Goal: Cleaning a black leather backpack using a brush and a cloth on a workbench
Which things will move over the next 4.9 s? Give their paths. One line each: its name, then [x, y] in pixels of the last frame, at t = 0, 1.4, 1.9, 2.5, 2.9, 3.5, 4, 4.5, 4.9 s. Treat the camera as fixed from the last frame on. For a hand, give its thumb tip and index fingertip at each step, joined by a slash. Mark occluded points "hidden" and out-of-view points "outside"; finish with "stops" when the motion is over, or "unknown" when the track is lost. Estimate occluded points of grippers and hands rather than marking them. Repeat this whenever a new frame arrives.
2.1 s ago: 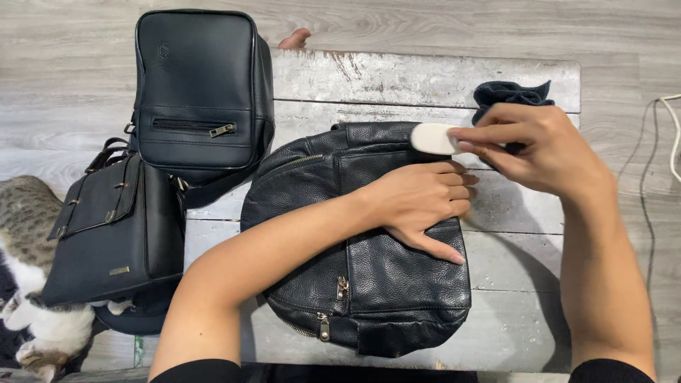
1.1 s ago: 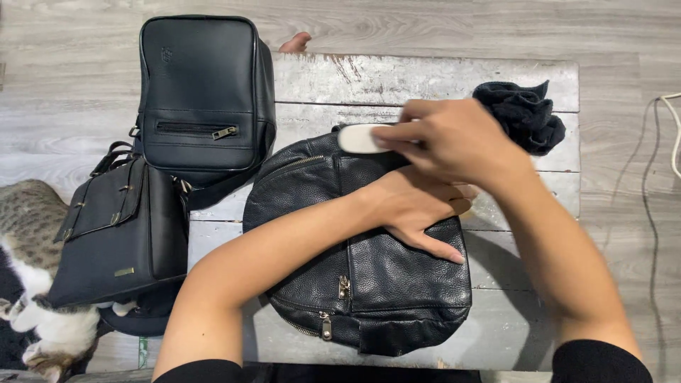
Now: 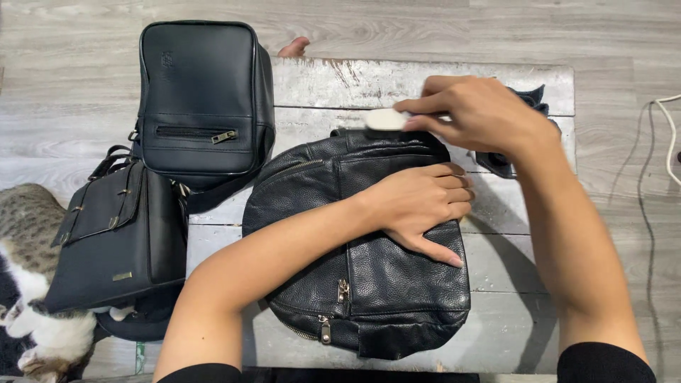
white cleaning brush: [413, 119] [384, 136] [457, 139] [469, 129] [468, 135] [466, 131] [464, 144] stops
dark crumpled cloth: [517, 119] [517, 119] [517, 119] [517, 119] [517, 119] [517, 119] [509, 114] [497, 105] [365, 150]
right hand: [410, 125]/[396, 111] [382, 147]/[379, 128] [464, 147]/[449, 125] [464, 131]/[475, 109] [456, 136]/[474, 107] [453, 135]/[466, 109] [479, 127]/[511, 80] [467, 112]/[486, 82] [343, 161]/[341, 134]

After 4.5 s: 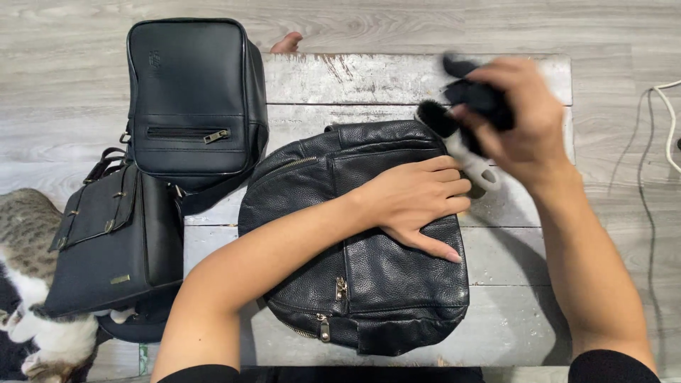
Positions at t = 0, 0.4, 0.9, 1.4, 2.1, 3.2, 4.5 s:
dark crumpled cloth: [481, 98] [351, 149] [416, 129] [358, 132] [407, 131] [356, 135] [496, 114]
left hand: [459, 265]/[452, 209] [460, 260]/[444, 218] [454, 261]/[446, 206] [454, 265]/[446, 214] [456, 262]/[447, 209] [457, 262]/[452, 211] [410, 155]/[422, 116]
right hand: [460, 106]/[478, 74] [335, 158]/[333, 131] [422, 145]/[408, 114] [363, 149]/[353, 125] [399, 147]/[395, 120] [360, 155]/[344, 128] [479, 115]/[503, 67]

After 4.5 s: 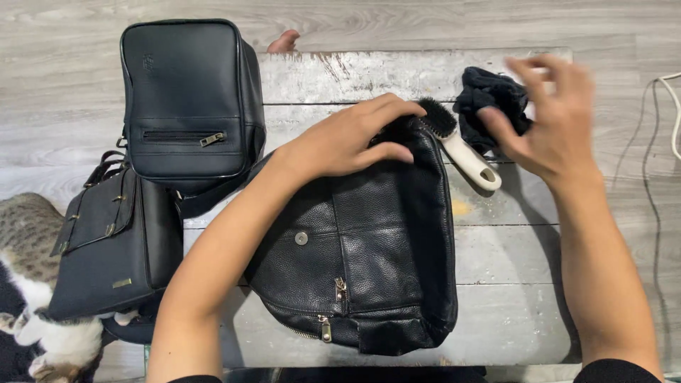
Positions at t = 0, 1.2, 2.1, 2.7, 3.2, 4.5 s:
white cleaning brush: [456, 146] [483, 137] [451, 131] [417, 198] [400, 162] [447, 237]
black leather backpack: [356, 232] [350, 229] [362, 207] stops
left hand: [412, 155]/[424, 114] [369, 192]/[379, 131] [395, 211]/[359, 102] [385, 219]/[360, 103] [384, 220]/[357, 101] [377, 159]/[363, 99]
right hand: [482, 112]/[507, 61] [452, 180]/[473, 174] [445, 156]/[463, 139] [438, 217]/[406, 190] [414, 179]/[393, 160] [466, 253]/[439, 235]

